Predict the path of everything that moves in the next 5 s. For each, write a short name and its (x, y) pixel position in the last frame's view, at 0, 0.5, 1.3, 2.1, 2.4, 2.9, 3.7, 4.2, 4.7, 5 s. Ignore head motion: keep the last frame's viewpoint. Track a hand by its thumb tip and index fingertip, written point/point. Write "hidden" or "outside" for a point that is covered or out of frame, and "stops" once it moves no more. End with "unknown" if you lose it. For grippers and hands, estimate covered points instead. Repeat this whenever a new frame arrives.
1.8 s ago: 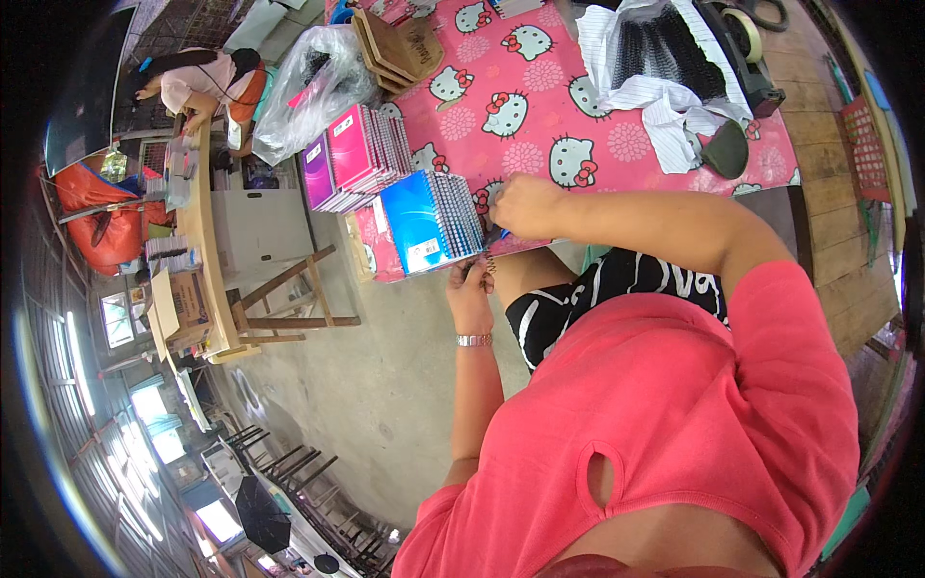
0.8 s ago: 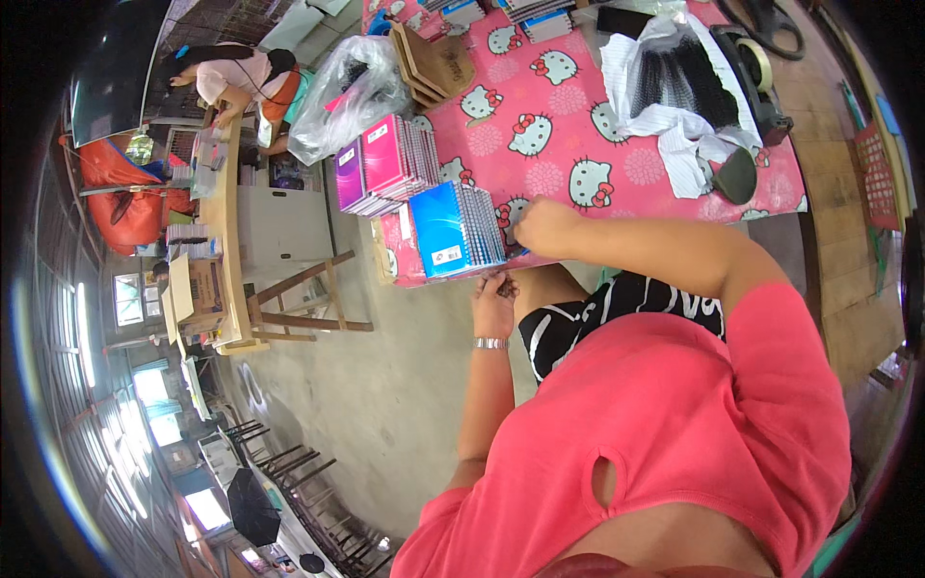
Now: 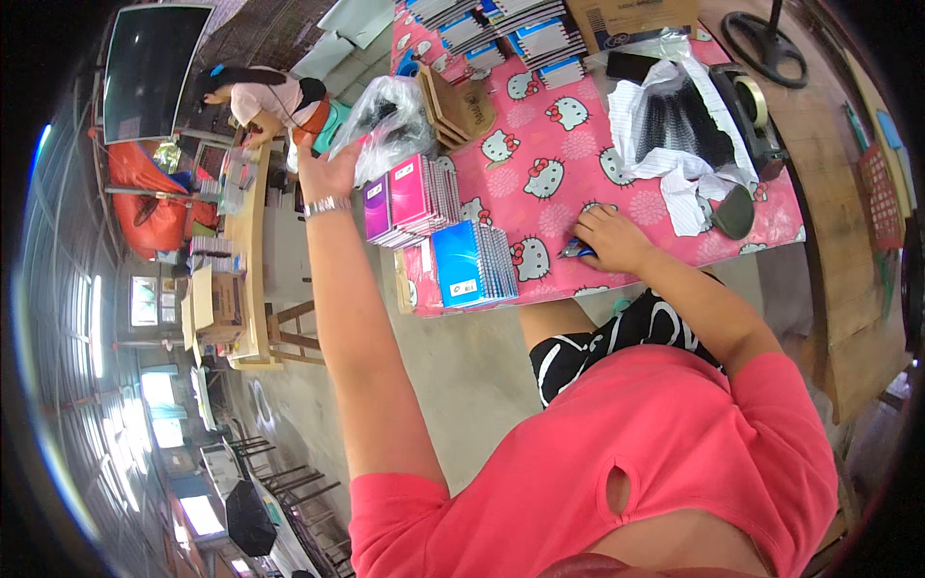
stack of blue spiral notebooks: (471, 264) (486, 256) stops
blue-handled cutting pliers: (577, 250) (548, 272) (526, 285) (525, 282) (529, 277) (534, 279) (536, 275) stops
left hand: (324, 127)/(335, 132) (494, 250)/(479, 241) (494, 264)/(487, 250) (493, 268)/(488, 254) (499, 269)/(491, 249) (503, 273)/(493, 247) stops
right hand: (588, 255)/(582, 232) (553, 282)/(543, 256) (522, 298)/(521, 288) (530, 299)/(526, 287) (530, 298)/(522, 275) (535, 299)/(527, 280) (537, 295)/(529, 280) (543, 295)/(532, 280) (540, 292)/(529, 277) (536, 284)/(526, 269)

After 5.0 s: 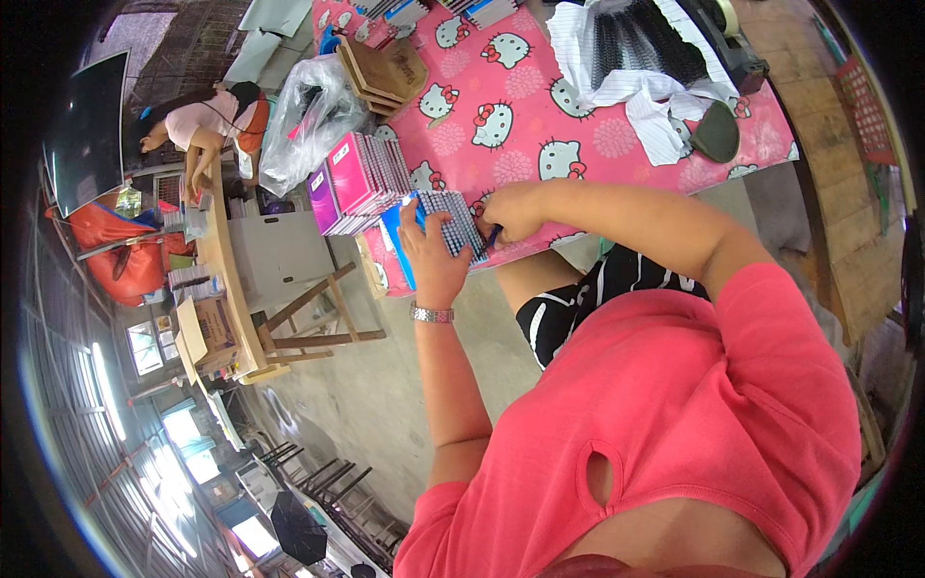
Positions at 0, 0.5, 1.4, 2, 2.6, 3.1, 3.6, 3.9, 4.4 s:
blue-handled cutting pliers: (493, 234) (496, 236) (490, 240) (488, 235) (489, 239) (514, 216) (539, 193) (543, 187) (542, 185)
right hand: (500, 249)/(486, 235) (511, 254)/(486, 235) (501, 253)/(490, 241) (505, 252)/(499, 239) (512, 251)/(503, 237) (502, 252)/(497, 238) (547, 206)/(534, 183) (548, 198)/(535, 173) (546, 190)/(537, 166)

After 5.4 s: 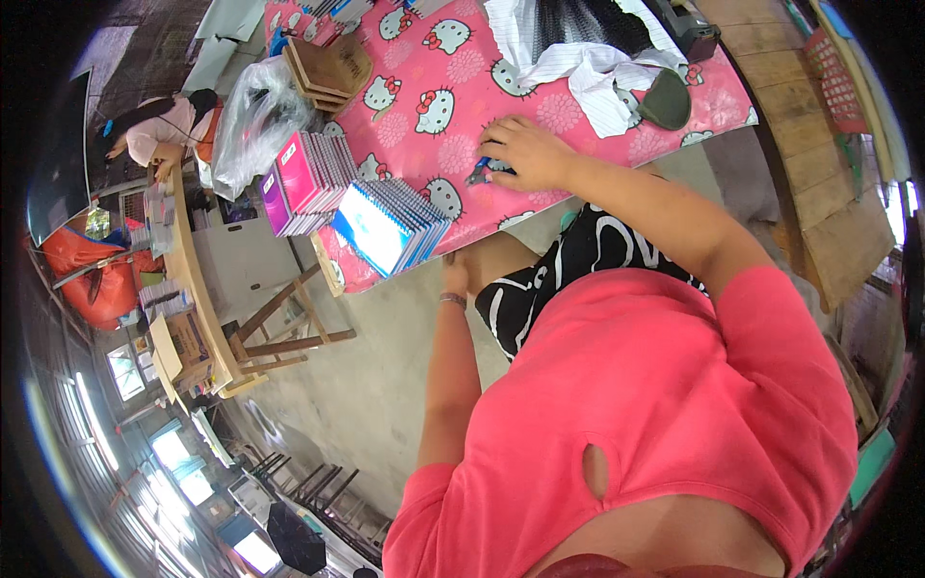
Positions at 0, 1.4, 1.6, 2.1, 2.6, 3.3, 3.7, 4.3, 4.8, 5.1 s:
stack of blue spiral notebooks: (389, 225) (397, 217) (405, 212) (411, 175) (402, 158) (411, 152) stops
blue-handled cutting pliers: (487, 171) (505, 156) (505, 156) (505, 156) (485, 152) (495, 150) (471, 179) (455, 185) (454, 184) (463, 179)
left hand: (454, 248)/(454, 243) (377, 266)/(393, 239) (394, 261)/(413, 234) (420, 205)/(445, 179) (457, 134)/(460, 132) (354, 204)/(389, 181) (414, 220)/(414, 216) (434, 208)/(428, 204) stops
right hand: (498, 177)/(483, 152) (581, 213)/(598, 206) (593, 189)/(605, 170) (597, 187)/(597, 168) (500, 162)/(492, 130) (497, 168)/(481, 138) (487, 175)/(464, 163) (467, 172)/(465, 168) (470, 170)/(467, 166) (468, 158)/(460, 149)

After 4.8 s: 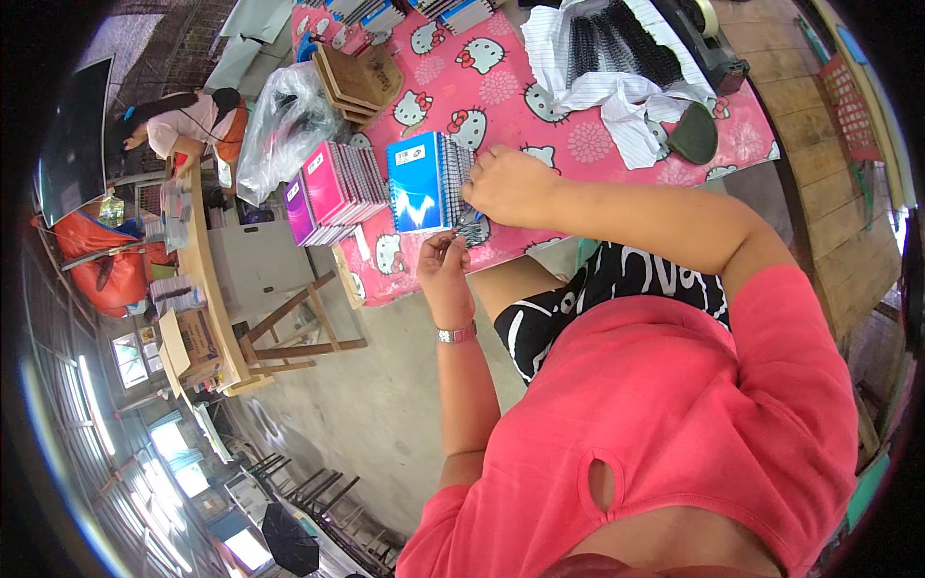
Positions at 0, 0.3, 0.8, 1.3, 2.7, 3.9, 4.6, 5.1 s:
bunch of black spiral coil offcuts: hidden hidden hidden hidden (455, 243) hidden (472, 236) (474, 237)
left hand: (456, 239)/(453, 233) (452, 239)/(450, 234) (459, 240)/(452, 236) (461, 239)/(454, 235) (472, 235)/(457, 229) (706, 535)/(729, 523) (486, 233)/(468, 229) (485, 233)/(469, 231)
right hand: (490, 199)/(487, 194) (489, 187)/(480, 177) (491, 190)/(485, 182) (490, 188)/(489, 183) (501, 205)/(507, 203) (496, 197)/(489, 188) (504, 206)/(513, 204) (503, 205)/(509, 204)

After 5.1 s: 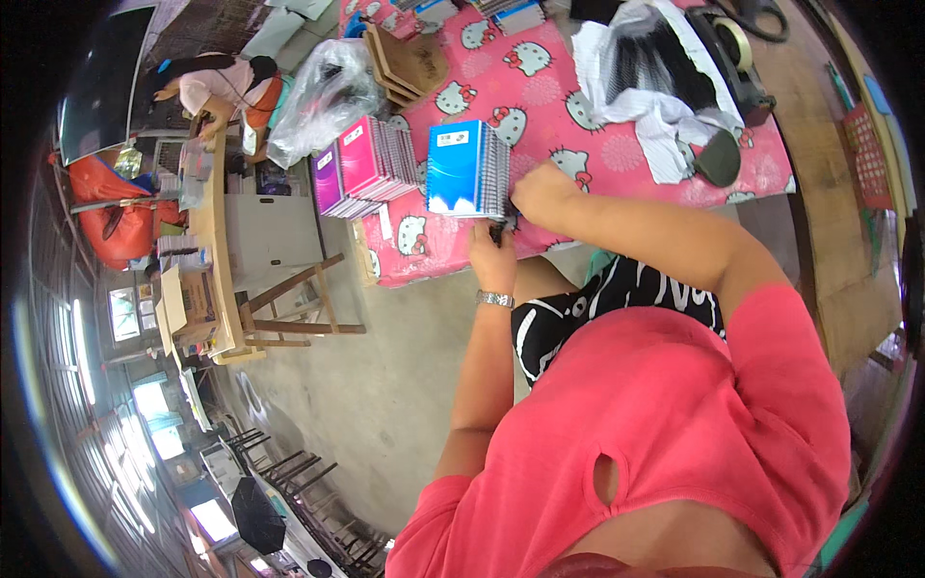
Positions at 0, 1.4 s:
left hand: (509, 228)/(493, 225) (498, 166)/(475, 148)
right hand: (530, 204)/(536, 204) (531, 233)/(518, 198)

